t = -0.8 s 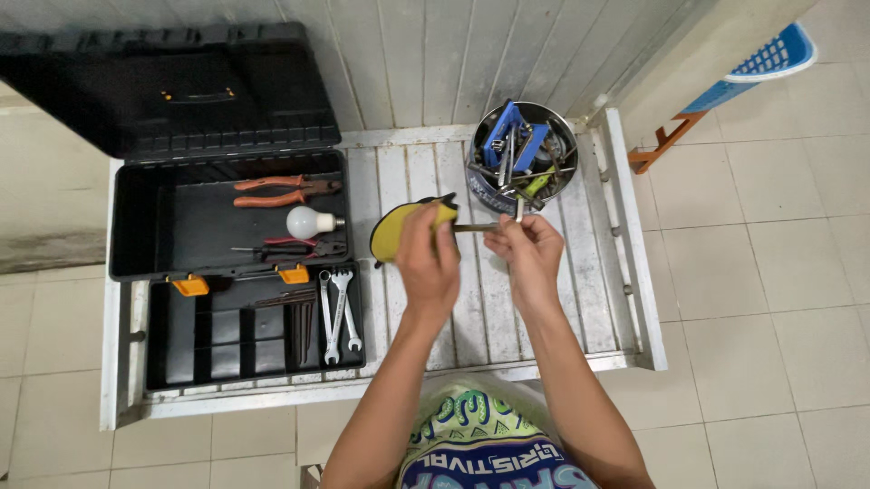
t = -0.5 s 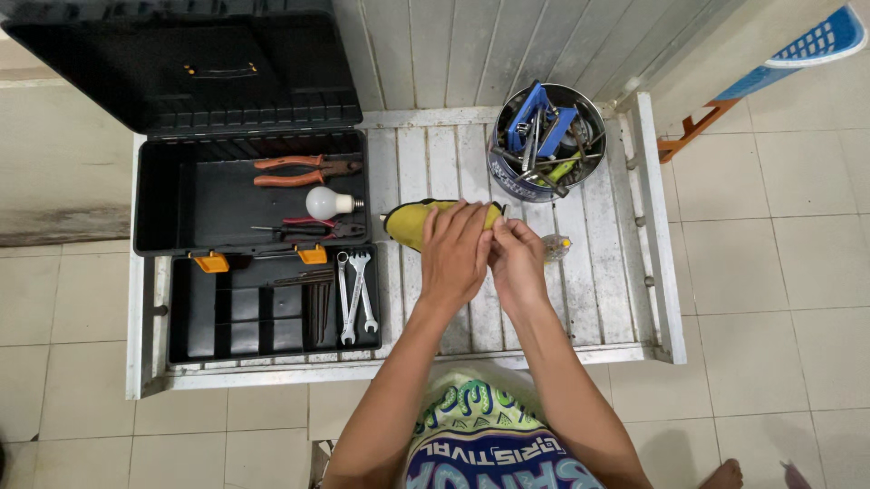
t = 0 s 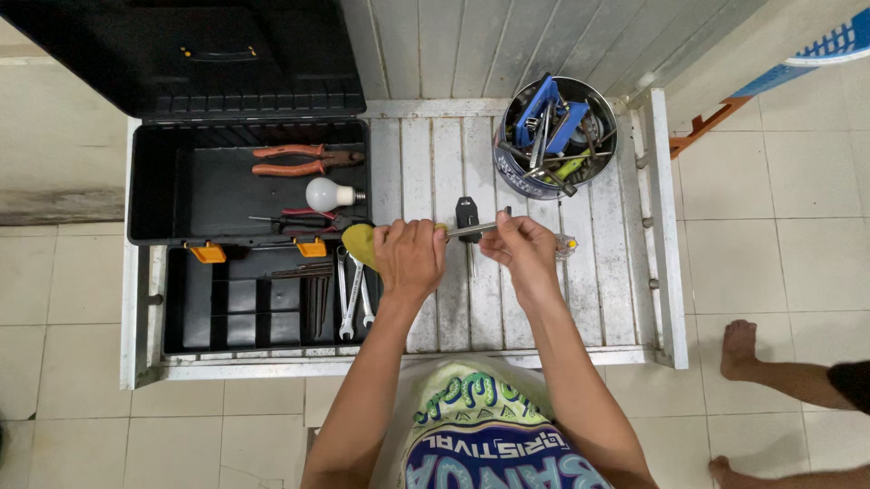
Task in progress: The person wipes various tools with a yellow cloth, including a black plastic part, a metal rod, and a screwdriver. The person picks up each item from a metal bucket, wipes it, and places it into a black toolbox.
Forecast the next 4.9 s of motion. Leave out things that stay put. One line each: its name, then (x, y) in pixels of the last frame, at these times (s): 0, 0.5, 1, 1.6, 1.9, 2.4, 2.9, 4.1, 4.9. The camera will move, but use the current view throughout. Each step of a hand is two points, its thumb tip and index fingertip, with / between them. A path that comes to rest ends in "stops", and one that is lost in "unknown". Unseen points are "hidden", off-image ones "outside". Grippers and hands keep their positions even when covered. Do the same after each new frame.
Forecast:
yellow cloth: (372, 243) (377, 251) (411, 221) (425, 218) (404, 233) (423, 221) (417, 247) (440, 262) (388, 249)
large silver hex key: (455, 232) (455, 230) (474, 197) (445, 218) (459, 223) (471, 206) (478, 217) (464, 218) (456, 186)
left hand: (441, 228)/(433, 233) (414, 218)/(406, 228) (390, 200)/(387, 189) (484, 222)/(480, 214) (436, 215)/(431, 220) (423, 205)/(422, 200) (463, 220)/(460, 222) (419, 194)/(422, 192) (463, 210)/(459, 213)
right hand: (501, 212)/(496, 228) (501, 227)/(498, 233) (530, 214)/(518, 225) (502, 222)/(492, 233) (521, 213)/(507, 228) (529, 198)/(516, 211) (511, 205)/(502, 217) (474, 230)/(466, 223) (478, 197)/(479, 180)

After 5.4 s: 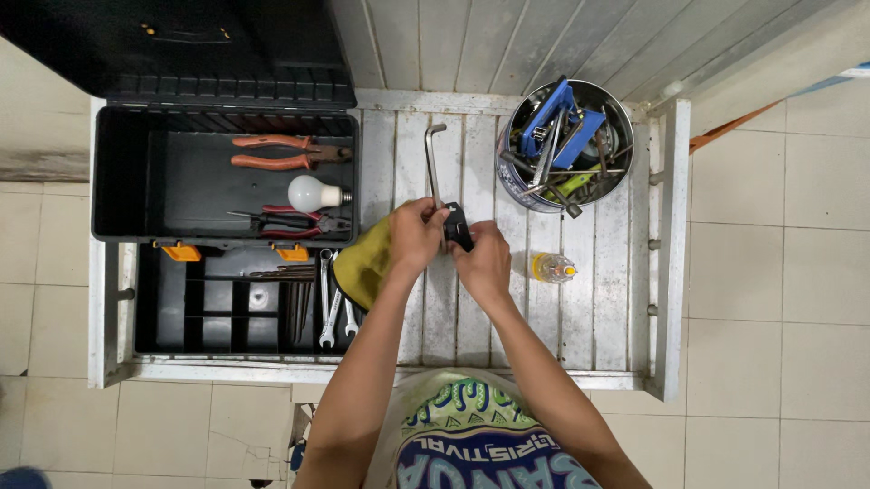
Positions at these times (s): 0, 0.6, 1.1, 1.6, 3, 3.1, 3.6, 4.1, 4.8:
large silver hex key: (435, 189) (416, 164) (433, 167) (437, 171) (433, 202) (437, 208) (436, 224) (444, 245) (453, 253)
black plastic hex key holder: (458, 227) (446, 249) (450, 254) (455, 246) (448, 246) (450, 244) (446, 244) (446, 224) (446, 210)
left hand: (444, 211)/(438, 208) (433, 195)/(430, 190) (446, 199)/(438, 193) (450, 205)/(446, 193) (439, 195)/(438, 191) (441, 203)/(437, 200) (434, 199)/(418, 153) (442, 206)/(439, 172) (459, 239)/(449, 184)
right hand: (453, 243)/(474, 230) (455, 261)/(462, 234) (459, 264)/(458, 246) (463, 253)/(468, 233) (462, 254)/(464, 222) (465, 249)/(468, 217) (462, 250)/(464, 217) (462, 229)/(465, 198) (467, 218)/(476, 181)

